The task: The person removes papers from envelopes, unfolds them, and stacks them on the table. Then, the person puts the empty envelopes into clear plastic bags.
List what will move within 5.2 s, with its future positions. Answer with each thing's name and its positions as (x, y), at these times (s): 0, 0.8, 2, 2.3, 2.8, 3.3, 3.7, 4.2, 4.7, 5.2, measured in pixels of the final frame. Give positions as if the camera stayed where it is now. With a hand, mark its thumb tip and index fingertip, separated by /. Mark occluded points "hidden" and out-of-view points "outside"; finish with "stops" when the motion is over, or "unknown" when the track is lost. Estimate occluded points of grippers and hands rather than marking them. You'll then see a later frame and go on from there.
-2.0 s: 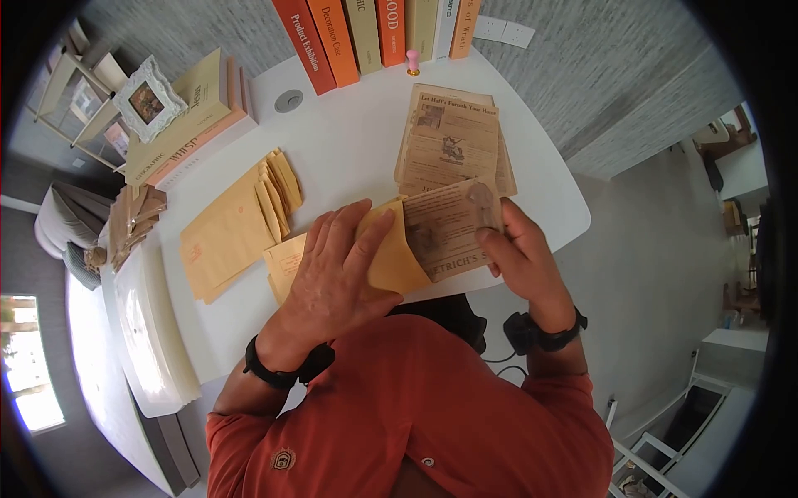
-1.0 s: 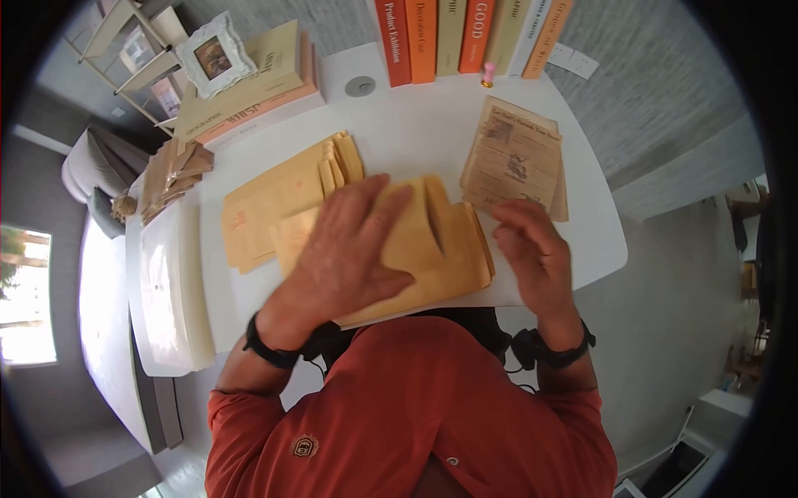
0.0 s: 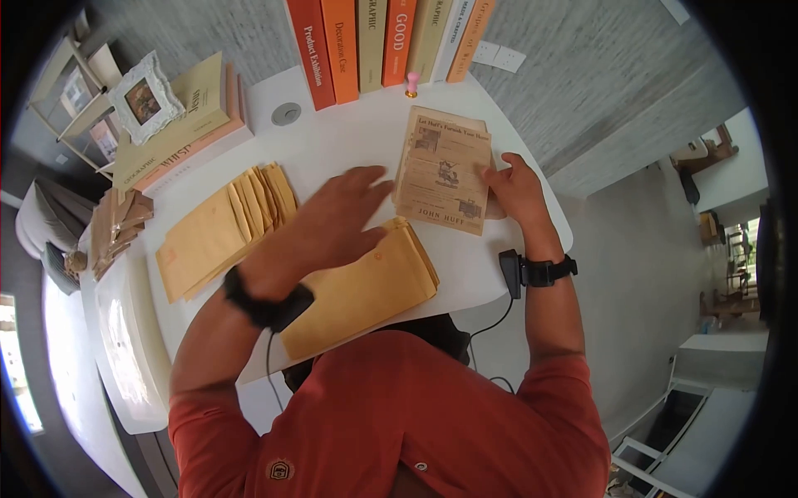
brown John Huff advertisement sheet: (445, 172) (492, 170) (447, 211) (487, 198) (493, 214) (465, 238) (467, 251) (442, 240) hidden hidden
manila envelope: (355, 289) (355, 289) (355, 289) (355, 289) (348, 279) (346, 262) (355, 265) (361, 259) (355, 259) (271, 246)
left hand: (379, 232)/(389, 184) (416, 161)/(420, 153) (392, 217)/(397, 202) (395, 308)/(389, 230) (380, 309)/(387, 234) (375, 294)/(380, 213) (383, 302)/(397, 220) (394, 298)/(408, 213) (388, 298)/(401, 215) (291, 287)/(280, 197)
right hand: (482, 170)/(506, 160) (525, 181)/(515, 171) (494, 220)/(503, 190) (506, 224)/(506, 208) (523, 240)/(518, 218) (502, 250)/(492, 231) (505, 253)/(494, 230) (458, 247)/(457, 240) (429, 249)/(422, 237) (468, 224)/(464, 215)

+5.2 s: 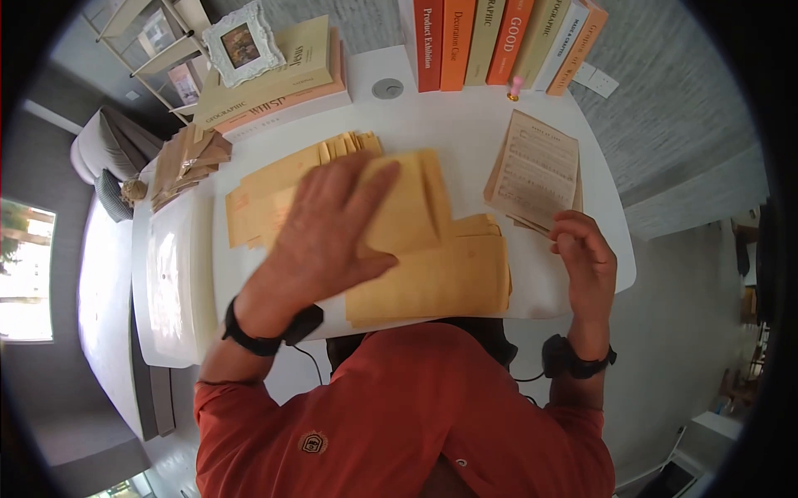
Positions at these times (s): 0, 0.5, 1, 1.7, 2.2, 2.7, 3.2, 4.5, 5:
pale sheet music page: (534, 171) (534, 171) (556, 177) (586, 188) (575, 195) (560, 206) (568, 210) (615, 244) (573, 268)
manila envelope: (364, 212) (291, 197) stops
manila envelope: (426, 279) (426, 279) (426, 279) (426, 279) (426, 279) (426, 279) (426, 279) (425, 264) (428, 248)
left hand: (377, 257)/(394, 165) (458, 229)/(478, 178) (494, 231)/(510, 209) (524, 178)/(530, 179) (514, 205)/(523, 163) (505, 194)/(506, 144) (500, 210)/(507, 185) (455, 308)/(485, 229) (450, 296)/(488, 212)
right hand: (560, 238)/(557, 228) (577, 210)/(582, 201) (571, 186)/(568, 187) (602, 213)/(594, 197) (607, 198)/(597, 197) (580, 229)/(610, 185) (589, 235)/(606, 198) (612, 276)/(615, 254) (582, 291)/(583, 252)

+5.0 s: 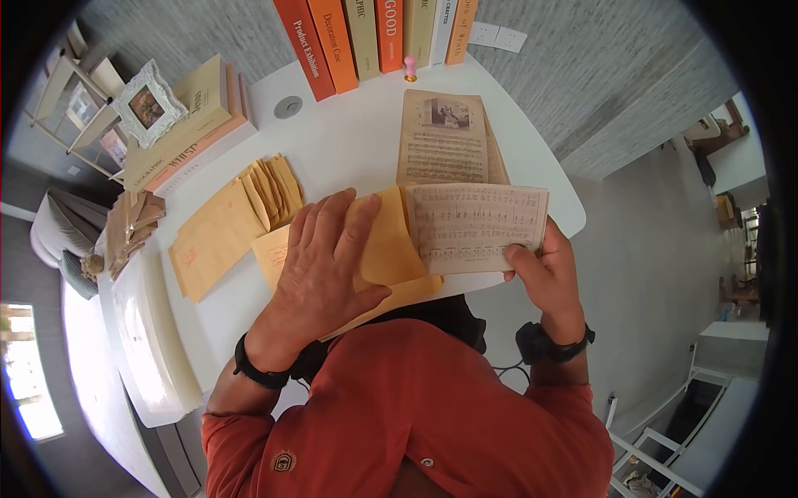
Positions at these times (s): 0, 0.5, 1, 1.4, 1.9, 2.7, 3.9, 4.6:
pale sheet music page: (478, 228) (459, 216) (430, 227) hidden hidden hidden hidden hidden
sheet music page with picture: (443, 142) (443, 142) (443, 142) (443, 142) (443, 142) (447, 143) (450, 170) (448, 181)
manila envelope: (343, 249) (349, 248) (350, 241) (322, 247) (213, 233) stops
left hand: (374, 289)/(376, 198) (384, 289)/(386, 197) (386, 287)/(391, 194) (355, 286)/(350, 194) (241, 251)/(221, 193) (405, 211)/(418, 188) (396, 173)/(392, 125) (390, 185)/(388, 176)
right hand: (514, 247)/(504, 208) (498, 217)/(494, 205) (432, 232)/(426, 225) (423, 225)/(416, 211) (475, 204)/(474, 192) (478, 142)/(477, 143) (508, 153)/(494, 164) (507, 176)/(514, 162)

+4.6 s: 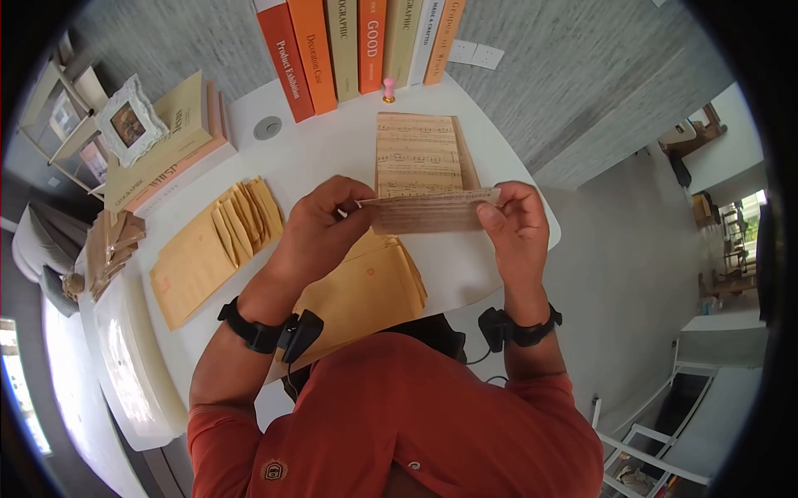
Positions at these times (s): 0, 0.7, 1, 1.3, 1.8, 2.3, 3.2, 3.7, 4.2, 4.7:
sheet music page with picture: (429, 209) (473, 224) (488, 217) (464, 223) (455, 251) (456, 251) (417, 254) hidden hidden hidden
manila envelope: (349, 298) (349, 298) (337, 286) (336, 283) (339, 276) (341, 279) (341, 268) (202, 248) (189, 270) (189, 270)
left hand: (371, 212)/(370, 203) (372, 329)/(374, 260) (369, 318)/(368, 245) (366, 312)/(372, 238) (366, 311)/(379, 230) (369, 313)/(384, 236) (379, 309)/(387, 223) (222, 286)/(190, 206) (357, 231)/(366, 189) (387, 231)/(403, 212)
right hand: (485, 202)/(492, 188) (498, 240)/(493, 221) (518, 237)/(516, 215) (493, 243)/(490, 226) (490, 259)/(480, 231) (491, 256)/(480, 231) (417, 255)/(411, 246) (452, 238)/(450, 227) (472, 182)/(473, 170) (447, 167)/(448, 166)

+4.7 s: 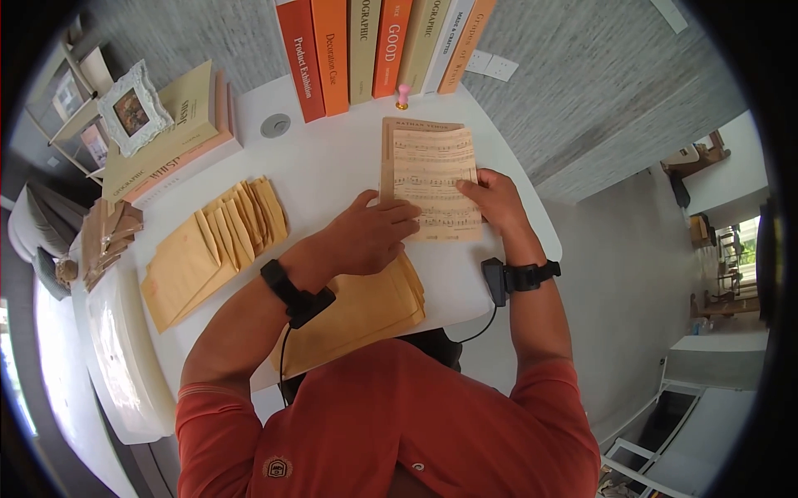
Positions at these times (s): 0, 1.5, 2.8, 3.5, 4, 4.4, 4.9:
yellowed sheet music page: (435, 183) (459, 199) (490, 232) (496, 242) (471, 280) (459, 282) (441, 279)
manila envelope: (348, 309) (348, 309) (348, 309) (339, 302) (343, 295) (356, 299) (360, 289)
left hand: (395, 245)/(412, 225) (406, 221)/(402, 158) (377, 330)/(371, 253) (365, 336)/(362, 264) (367, 337)/(379, 258) (381, 340)/(403, 264) (387, 331)/(411, 252)
right hand: (459, 182)/(459, 181) (506, 203)/(490, 198) (511, 254)/(508, 237) (519, 263)/(518, 244) (512, 287)/(501, 265) (480, 279)/(475, 263) (440, 282)/(430, 277)

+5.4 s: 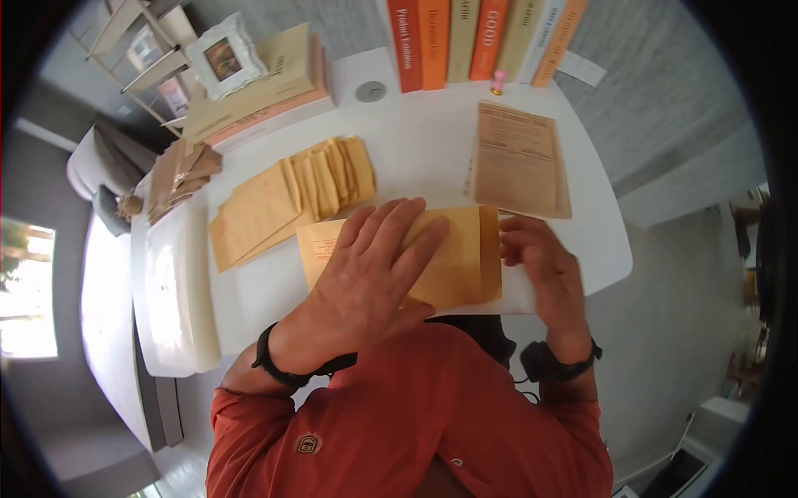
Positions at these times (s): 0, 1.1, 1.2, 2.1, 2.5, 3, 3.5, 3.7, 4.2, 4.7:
brown Lehr's Furniture advertisement sheet: (515, 159) (518, 161) (517, 160) (524, 160) (557, 159) (541, 185) (544, 231) (524, 216) (540, 232) (579, 230)
manila envelope: (399, 259) (274, 220) stops
left hand: (417, 309)/(439, 223) (479, 222)/(488, 198) (478, 221)/(487, 196) (472, 215)/(479, 185) (470, 174)/(461, 126) (489, 205)/(495, 148) (472, 213)/(484, 193) (461, 203)/(467, 193) (463, 226)/(469, 181) (427, 307)/(441, 237)
right hand: (523, 250)/(507, 238) (559, 170)/(565, 157) (559, 166)/(565, 154) (556, 162)/(557, 156) (594, 173)/(603, 147) (590, 203)/(594, 179) (574, 249)/(607, 195) (568, 236)/(586, 206) (563, 249)/(565, 232) (596, 255)/(598, 246)

